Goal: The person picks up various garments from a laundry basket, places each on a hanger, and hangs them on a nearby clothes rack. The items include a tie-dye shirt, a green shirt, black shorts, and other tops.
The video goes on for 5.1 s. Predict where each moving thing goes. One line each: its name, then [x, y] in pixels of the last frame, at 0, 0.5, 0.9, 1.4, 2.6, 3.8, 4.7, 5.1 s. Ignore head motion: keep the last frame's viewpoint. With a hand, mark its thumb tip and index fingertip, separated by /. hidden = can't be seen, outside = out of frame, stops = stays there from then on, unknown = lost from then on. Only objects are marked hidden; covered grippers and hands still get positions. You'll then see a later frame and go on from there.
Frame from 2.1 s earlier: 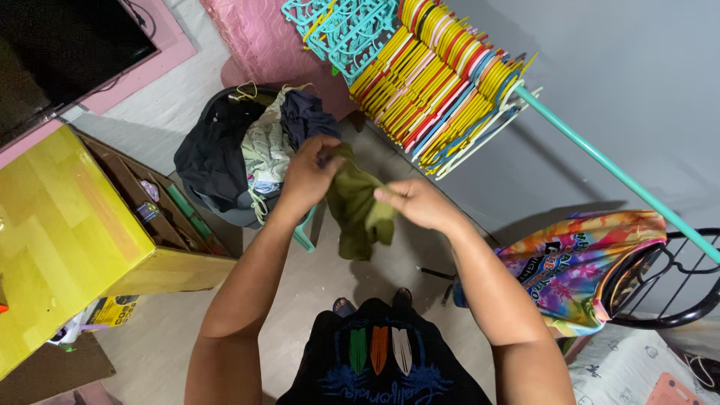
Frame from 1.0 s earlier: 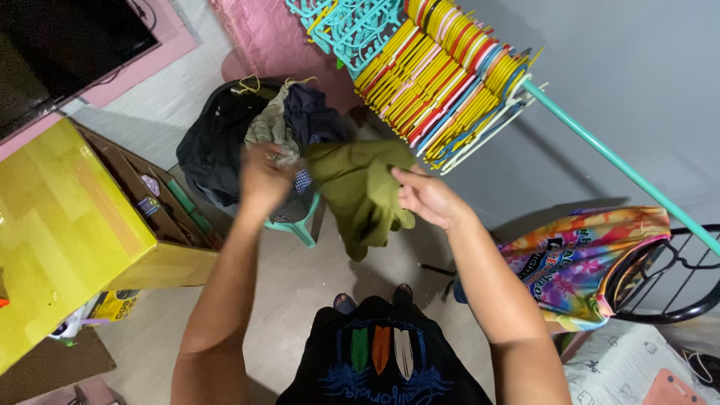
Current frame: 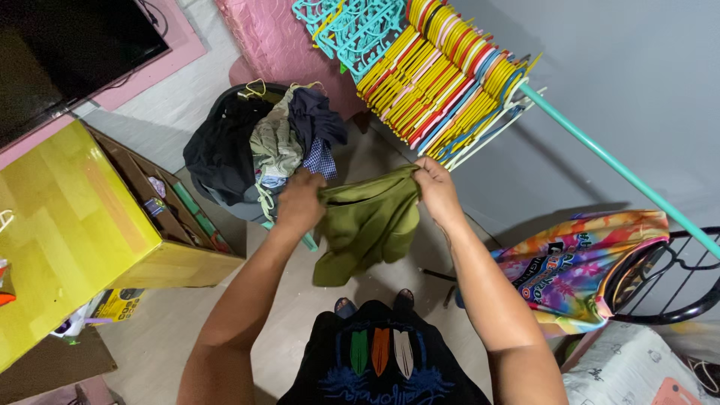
olive green garment: [366, 223] [386, 213] [364, 217] [356, 221] [348, 228] [355, 223] [389, 215] [446, 236]
white plastic hanger: [495, 130] [495, 130] [491, 128] [488, 134] [412, 242] [375, 185] [432, 185] [481, 218]
left hand: [321, 197]/[323, 182] [361, 195]/[357, 197] [374, 177]/[370, 175] [367, 176]/[363, 171] [367, 182]/[367, 179] [331, 187]/[329, 176] [318, 175]/[317, 169] [382, 198]/[384, 188]
right hand: [415, 171]/[411, 176] [419, 178]/[419, 183] [481, 133]/[489, 129] [489, 125]/[486, 128] [426, 245]/[400, 234] [435, 188]/[434, 183] [466, 192]/[462, 183] [511, 239]/[502, 231]

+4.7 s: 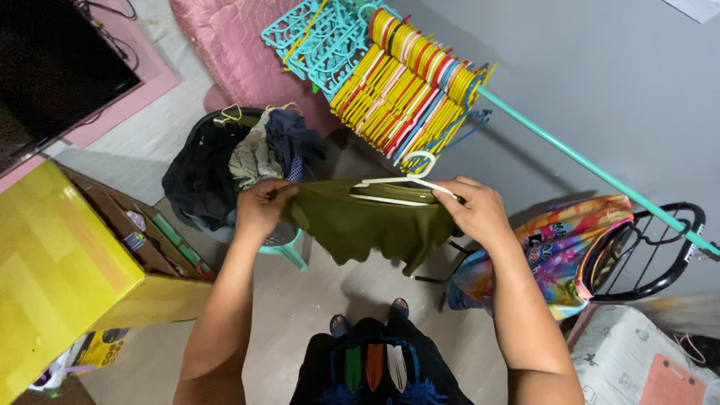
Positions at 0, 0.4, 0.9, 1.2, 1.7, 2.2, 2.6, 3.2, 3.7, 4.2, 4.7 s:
olive green garment: [369, 223] [428, 237] [502, 264] [523, 260] [526, 245] stops
white plastic hanger: [405, 188] [454, 217] [546, 231] [600, 235] [587, 231] stops
black shorts: [200, 174] [200, 174] [200, 174] [200, 174] [200, 174] [200, 174] [200, 174] [200, 169] [192, 168] [203, 174] [261, 193]
left hand: [295, 189]/[294, 184] [361, 207]/[362, 197] [452, 222]/[454, 190] [470, 228]/[477, 206] [428, 198]/[429, 181] [352, 183]/[347, 156] [263, 182]/[253, 166] [215, 201]/[204, 192] [176, 162]/[177, 152] [264, 195]/[274, 187] [227, 191]/[236, 200]
right hand: [437, 192]/[433, 184] [485, 232]/[477, 226] [566, 270]/[555, 255] [585, 262]/[587, 243] [556, 237]/[599, 214] [425, 188]/[440, 151] [318, 193]/[315, 158] [279, 210]/[268, 184] [281, 209]/[275, 178] [285, 163]/[263, 187] [301, 188]/[297, 189]

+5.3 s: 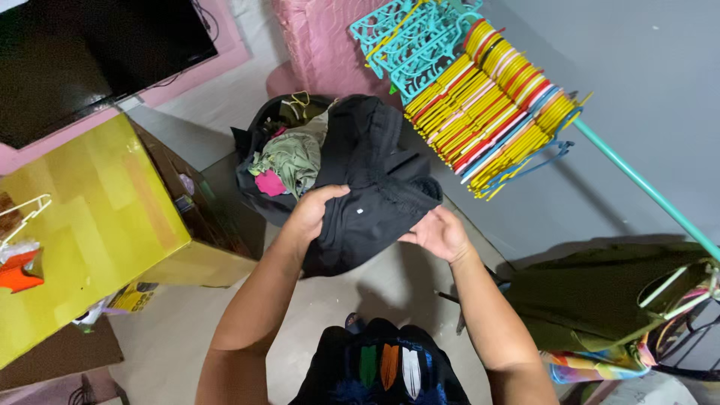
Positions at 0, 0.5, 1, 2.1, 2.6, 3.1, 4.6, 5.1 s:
black shorts: [366, 186] [390, 210] [419, 230] [400, 225] [413, 193] [405, 214] [411, 249] [407, 232]
left hand: [345, 190]/[357, 191] [360, 223]/[360, 206] [398, 207]/[403, 204] [374, 198]/[381, 192] [408, 192]/[408, 172] [351, 206]/[343, 197] [409, 234]/[415, 197] [400, 200]/[395, 188]
right hand: [432, 204]/[400, 203] [426, 196]/[414, 184] [428, 185]/[429, 199] [448, 202]/[439, 199] [400, 247]/[395, 252] [446, 211]/[434, 210] [432, 210]/[418, 212] [432, 225]/[437, 219]

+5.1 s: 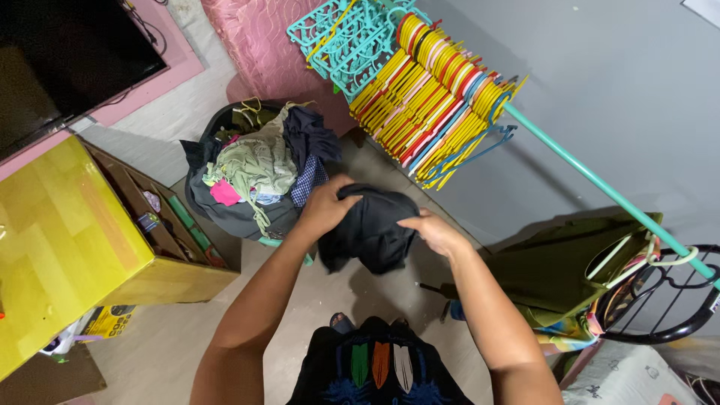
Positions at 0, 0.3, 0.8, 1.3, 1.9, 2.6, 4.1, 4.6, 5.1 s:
black shorts: [369, 227] [370, 247] [371, 234] [366, 232] [357, 223] [402, 246] [373, 235] [362, 244] [363, 229]
blue plastic hanger: [478, 146] [478, 146] [478, 146] [478, 146] [478, 146] [478, 146] [480, 142] [477, 144] [490, 173]
left hand: [359, 196]/[354, 185] [359, 202]/[366, 209] [395, 211]/[401, 208] [384, 224]/[389, 217] [246, 201]/[246, 199] [396, 203]/[391, 188] [377, 195]/[374, 189] [375, 205]/[368, 192] [373, 195]/[363, 182]
right hand: [397, 218]/[404, 212] [395, 191]/[375, 200] [376, 222]/[359, 222] [368, 224]/[349, 230] [451, 190]/[435, 190] [406, 207]/[403, 214] [470, 135]/[483, 130] [473, 133]/[489, 124] [489, 166]/[506, 149]

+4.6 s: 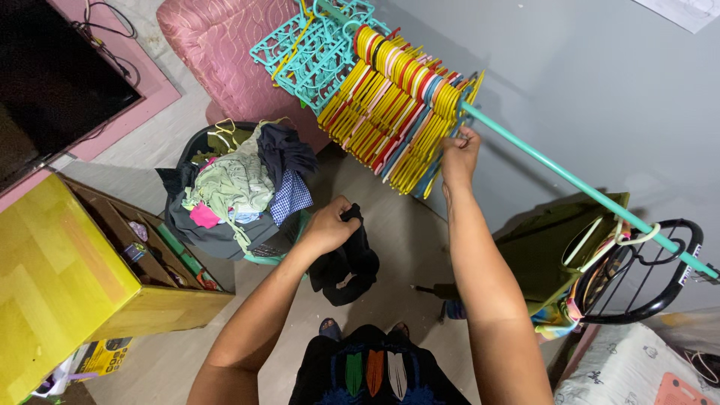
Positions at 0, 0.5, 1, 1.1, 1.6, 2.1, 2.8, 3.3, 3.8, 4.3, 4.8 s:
black shorts: [347, 261] [346, 247] [340, 235] [339, 235] [347, 244] [359, 251] [350, 256] [337, 240] [360, 246] [393, 242] [408, 265]
blue plastic hanger: [447, 152] [459, 180] [441, 243] [430, 258] [392, 249] [403, 234] [398, 213] [386, 187] [352, 215] [396, 215] [414, 239]
left hand: [355, 221]/[348, 208] [352, 212]/[342, 199] [341, 196]/[329, 186] [340, 197]/[329, 186] [359, 216]/[354, 201] [357, 222]/[347, 209] [341, 213]/[335, 198] [324, 196]/[319, 185] [311, 211]/[304, 200] [369, 213]/[368, 200] [385, 236]/[384, 218]
right hand: [445, 139]/[461, 128] [464, 171]/[478, 152] [443, 250]/[437, 241] [438, 260]/[431, 255] [384, 244]/[378, 249] [438, 212]/[422, 210] [399, 226]/[398, 213] [375, 244]/[370, 225] [450, 213]/[447, 208] [415, 228]/[417, 206] [432, 255]/[430, 240]

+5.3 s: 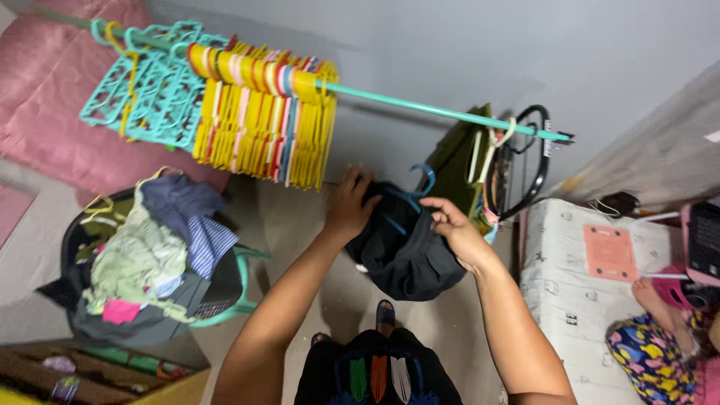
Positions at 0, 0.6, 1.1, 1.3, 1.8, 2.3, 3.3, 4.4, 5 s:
black shorts: [405, 247] [430, 207] [441, 180] stops
blue plastic hanger: [405, 202] [476, 138] stops
pale green top with straps: [137, 259] [137, 259] [137, 259] [137, 259] [137, 259] [128, 251] [178, 217] [221, 227] [250, 221]
left hand: [378, 198]/[374, 171] [445, 189]/[449, 166] [420, 190]/[422, 172] [368, 174]/[364, 153] [201, 213]/[177, 197] [147, 266]/[116, 259] [83, 211]/[95, 224] [176, 196]/[182, 198] [225, 234]/[201, 219]
right hand: [431, 229]/[420, 202] [463, 168]/[470, 145] [449, 166]/[472, 133] [391, 162]/[398, 128] [240, 201]/[220, 175] [191, 257]/[165, 236] [196, 215]/[178, 203] [222, 243]/[208, 211] [242, 199]/[231, 203]

